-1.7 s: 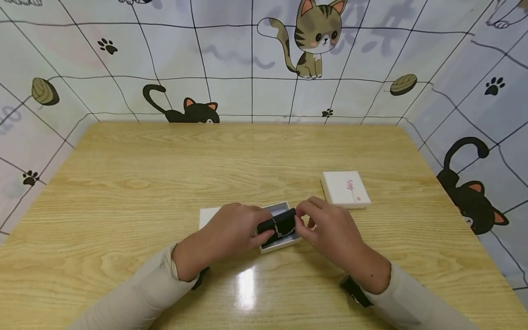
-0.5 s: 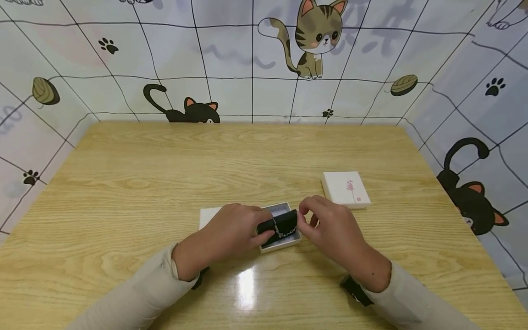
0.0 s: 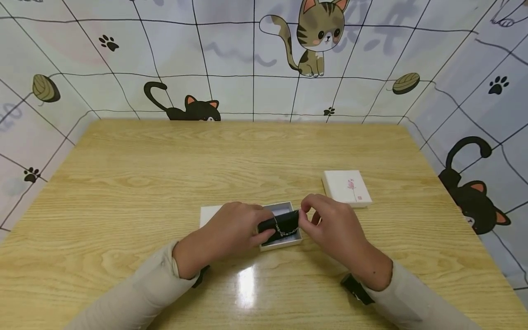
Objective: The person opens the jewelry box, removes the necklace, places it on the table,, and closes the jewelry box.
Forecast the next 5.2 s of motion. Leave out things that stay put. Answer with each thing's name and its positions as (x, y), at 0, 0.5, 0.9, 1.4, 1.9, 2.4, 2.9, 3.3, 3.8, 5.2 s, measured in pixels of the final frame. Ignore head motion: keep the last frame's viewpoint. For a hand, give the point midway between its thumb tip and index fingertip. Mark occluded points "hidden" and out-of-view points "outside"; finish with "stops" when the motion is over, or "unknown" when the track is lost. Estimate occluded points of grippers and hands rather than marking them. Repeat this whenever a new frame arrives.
thin silver necklace: (286, 233) (286, 233) (287, 234) (288, 234) (288, 233) (288, 233) (289, 234) (290, 235) (291, 233) (299, 226)

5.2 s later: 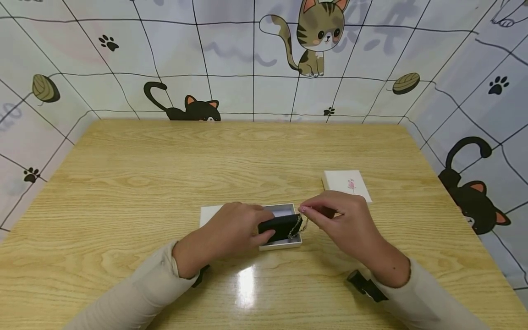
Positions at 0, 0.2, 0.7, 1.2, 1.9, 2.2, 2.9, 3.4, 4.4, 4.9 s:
black foam insert: (279, 228) (279, 228) (279, 226) (279, 227) (279, 227) (279, 226) (279, 222) (279, 220) stops
thin silver necklace: (299, 226) (311, 229) (339, 259) (352, 280) (326, 242) (319, 227) (322, 215) stops
left hand: (273, 232) (273, 233) (275, 227) (278, 224) (277, 225) (277, 225) (276, 220) (275, 218) (282, 210) (284, 220)
right hand: (304, 210) (308, 210) (329, 215) (342, 227) (325, 205) (317, 195) (313, 190) (311, 198) (297, 206) (297, 204)

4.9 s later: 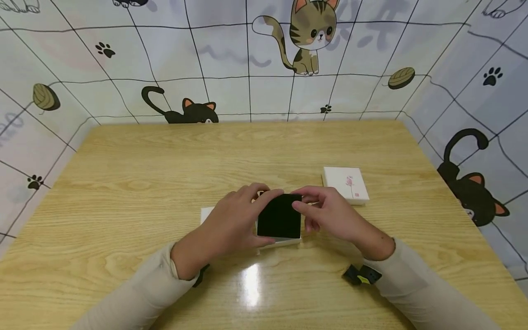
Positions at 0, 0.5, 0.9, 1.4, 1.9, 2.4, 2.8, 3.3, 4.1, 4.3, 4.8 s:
black foam insert: (279, 216) (277, 213) (277, 211) (277, 216) (276, 220) (276, 224) (275, 224) (275, 226) (277, 227) stops
left hand: (281, 217) (280, 213) (277, 213) (278, 217) (278, 221) (277, 224) (277, 225) (276, 227) (283, 230) (283, 232) (283, 234)
right hand: (294, 202) (307, 198) (296, 217) (290, 224) stops

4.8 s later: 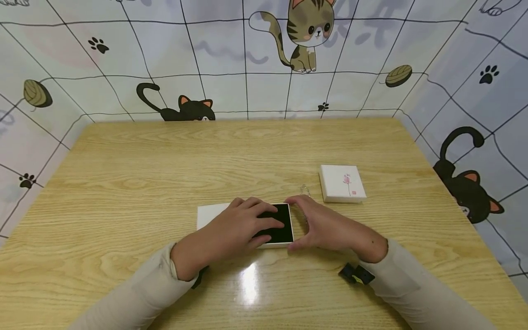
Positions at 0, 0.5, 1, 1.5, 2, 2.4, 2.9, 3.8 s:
white box lid with pink flower print: (207, 214) (207, 214) (207, 214) (207, 214) (207, 214) (207, 214) (207, 214) (228, 226)
left hand: (280, 233) (279, 234) (276, 235) (273, 236) (272, 237) (268, 240) (268, 240) (237, 228)

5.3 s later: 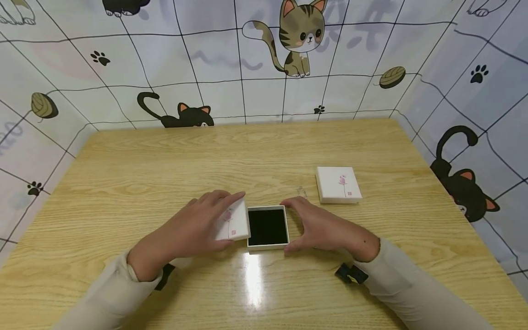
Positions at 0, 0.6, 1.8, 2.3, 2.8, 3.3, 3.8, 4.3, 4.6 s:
white box lid with pink flower print: (232, 221) (261, 224) (268, 230) (265, 228) (259, 222) (240, 205) (218, 190) stops
left hand: (243, 219) (271, 223) (279, 232) (275, 232) (268, 225) (244, 208) (221, 193) stops
right hand: (285, 226) (286, 227) (288, 224) (289, 226) (288, 225) (290, 224) (290, 223) (291, 220) (309, 197)

